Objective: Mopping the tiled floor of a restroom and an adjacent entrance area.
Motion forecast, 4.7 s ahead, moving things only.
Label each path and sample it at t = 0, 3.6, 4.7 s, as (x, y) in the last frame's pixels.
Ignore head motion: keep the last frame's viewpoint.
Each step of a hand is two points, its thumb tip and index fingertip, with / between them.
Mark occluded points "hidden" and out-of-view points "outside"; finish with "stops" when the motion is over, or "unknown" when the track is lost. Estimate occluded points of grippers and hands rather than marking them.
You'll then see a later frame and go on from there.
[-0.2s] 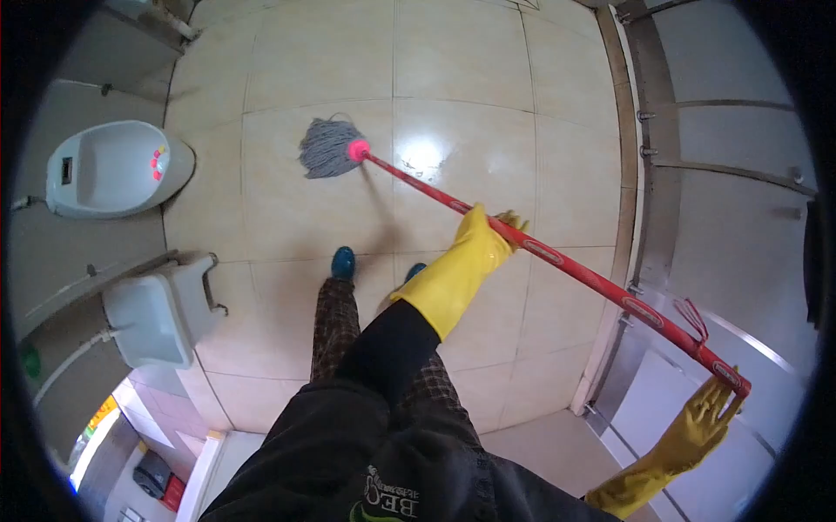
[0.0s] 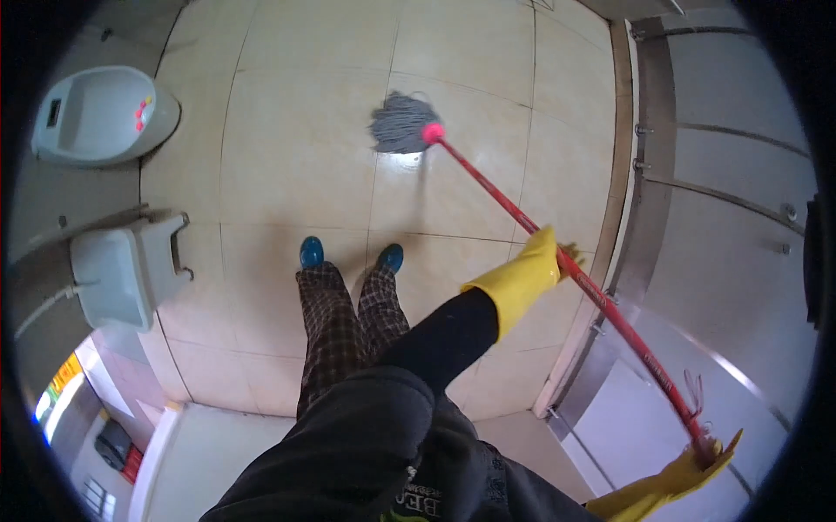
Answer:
red-handled mop with gray strings: (537, 232) (588, 345) (444, 508)
left hand: (542, 225)/(562, 239) (592, 301)/(600, 302) (436, 452)/(434, 449)
right hand: (714, 438)/(733, 435) (725, 461)/(728, 452) outside

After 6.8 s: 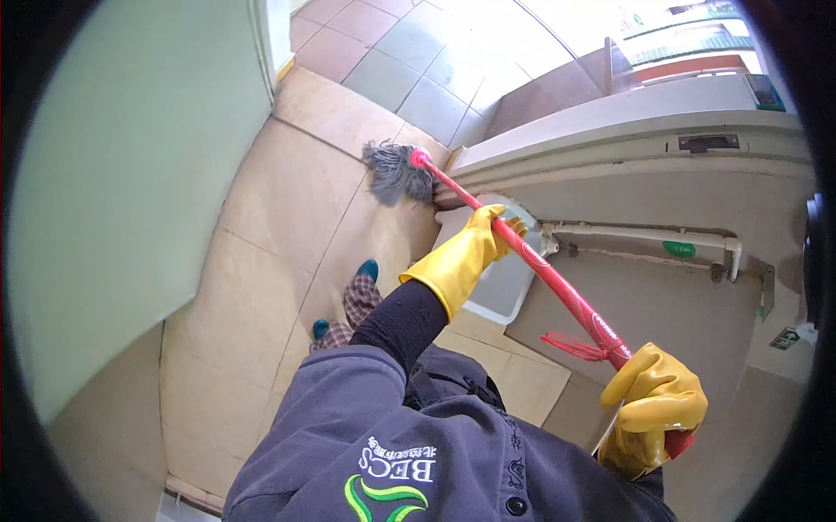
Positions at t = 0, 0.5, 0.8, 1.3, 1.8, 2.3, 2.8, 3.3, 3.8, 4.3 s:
red-handled mop with gray strings: (491, 218) (498, 134) (445, 49) outside (540, 42) (540, 12) outside outside outside outside
left hand: (498, 206)/(507, 218) (481, 152)/(482, 157) (427, 87)/(424, 93) (365, 31)/(362, 42) (525, 93)/(524, 100) (532, 45)/(535, 51) outside outside outside outside
right hand: (645, 409)/(630, 409) (657, 188)/(641, 203) (592, 41)/(584, 35) outside (652, 21)/(645, 24) outside outside outside outside outside

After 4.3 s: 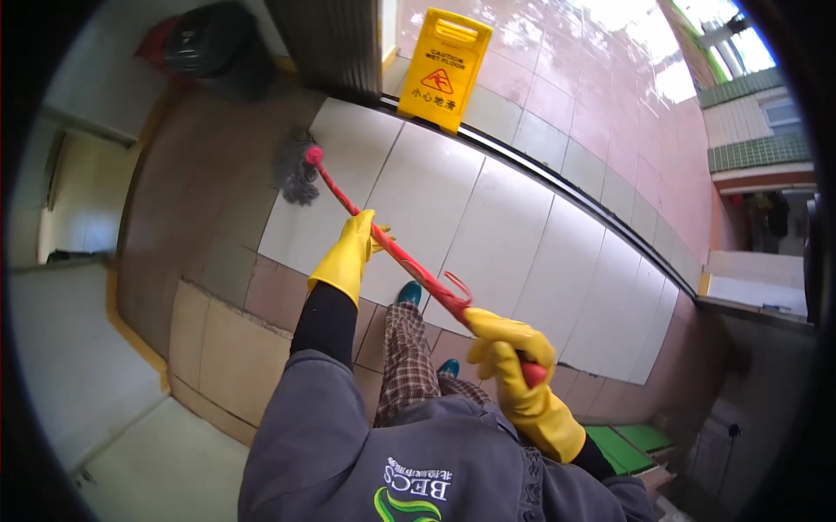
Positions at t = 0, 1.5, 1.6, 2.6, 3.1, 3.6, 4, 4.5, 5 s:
red-handled mop with gray strings: (374, 231) (369, 215) (338, 213) (530, 379) (478, 400) (198, 248) (140, 238) (211, 295) (434, 388)
left hand: (374, 212)/(380, 224) (369, 210)/(365, 218) (344, 210)/(340, 219) (542, 366)/(538, 367) (496, 404)/(487, 404) (216, 240)/(220, 247) (157, 237)/(160, 239) (239, 285)/(239, 289) (418, 322)/(427, 341)
right hand: (504, 354)/(493, 341) (563, 272)/(555, 265) (523, 256)/(514, 251) outside/(660, 513) outside (280, 267)/(283, 259) (139, 241)/(140, 235) (212, 344)/(207, 317) outside

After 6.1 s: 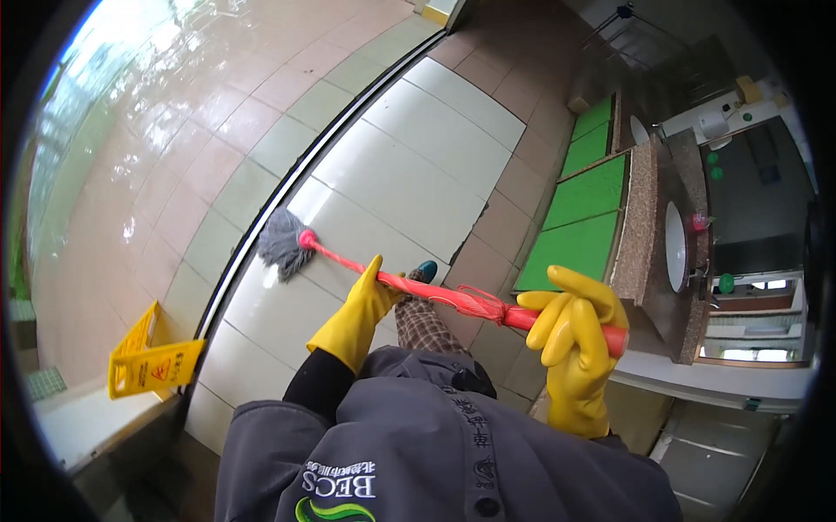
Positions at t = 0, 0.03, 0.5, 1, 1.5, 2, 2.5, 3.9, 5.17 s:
red-handled mop with gray strings: (388, 279) (394, 272) (453, 175) (505, 73) (545, 64) (529, 70) (518, 51) (575, 22) (597, 55)
left hand: (379, 258)/(388, 270) (379, 255)/(388, 266) (401, 200)/(412, 206) (478, 97)/(481, 103) (540, 87)/(539, 91) (500, 112)/(504, 116) (478, 89)/(479, 90) (570, 30)/(572, 34) (580, 70)/(574, 73)
right hand: (585, 300)/(562, 274) (590, 278)/(567, 252) (602, 141)/(585, 134) (592, 70)/(584, 64) (641, 50)/(634, 48) (583, 24)/(577, 23) (580, 19)/(575, 17) (637, 19)/(637, 20) (627, 46)/(624, 48)

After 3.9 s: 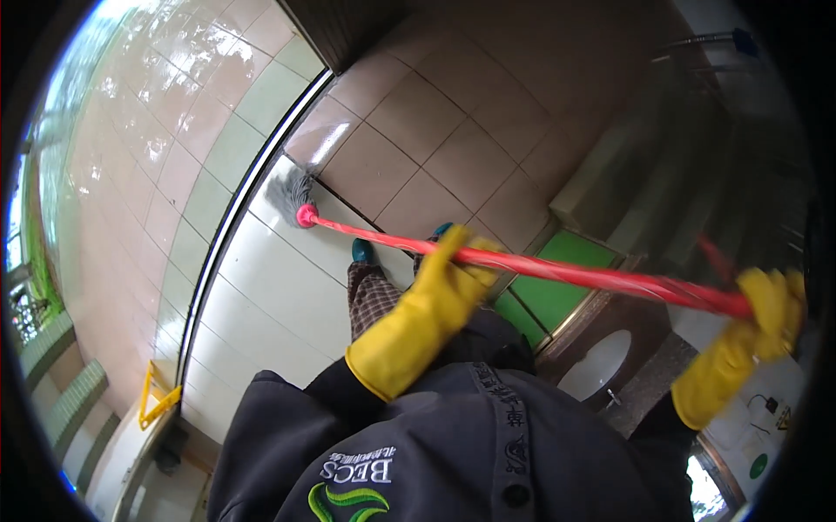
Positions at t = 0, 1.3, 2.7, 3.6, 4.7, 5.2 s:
red-handled mop with gray strings: (445, 251) (606, 202) (351, 268) (201, 371) (117, 305) (117, 230)
left hand: (456, 232)/(466, 237) (574, 182)/(560, 180) (365, 236)/(361, 231) (212, 331)/(208, 321) (130, 271)/(142, 264) (152, 203)/(162, 203)
right hand: (757, 311)/(762, 284) (637, 334)/(633, 317) (232, 429)/(249, 431) (101, 441)/(99, 434) (86, 329)/(88, 326) (63, 228)/(68, 225)

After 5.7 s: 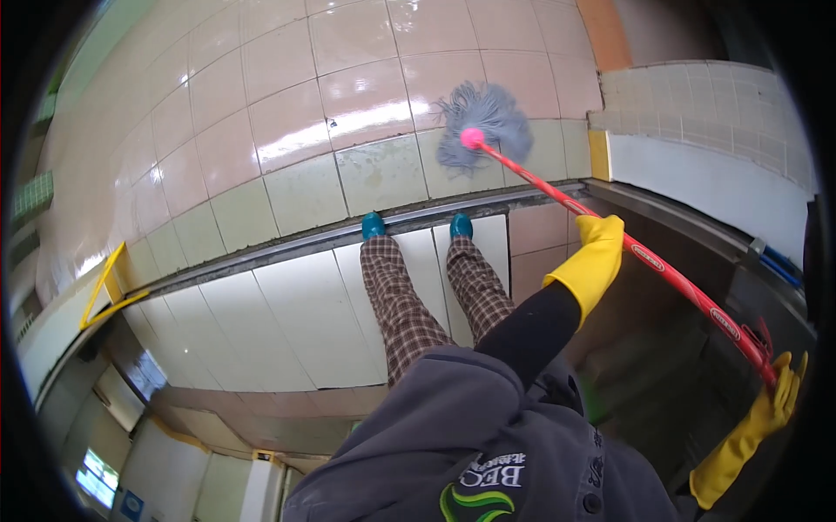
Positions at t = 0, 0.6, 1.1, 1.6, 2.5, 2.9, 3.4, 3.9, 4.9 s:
red-handled mop with gray strings: (589, 217) (215, 254) (493, 257) (643, 172) (186, 96) (317, 91) (358, 148) (95, 214) (116, 223)
left hand: (611, 220)/(593, 218) (225, 238)/(236, 251) (482, 248)/(483, 265) (656, 171)/(661, 179) (207, 105)/(220, 114) (385, 101)/(402, 121) (403, 159)/(412, 163) (125, 196)/(134, 197) (152, 199)/(161, 201)
right hand: (789, 361)/(796, 356) (252, 278)/(234, 262) (722, 342)/(729, 322) unknown

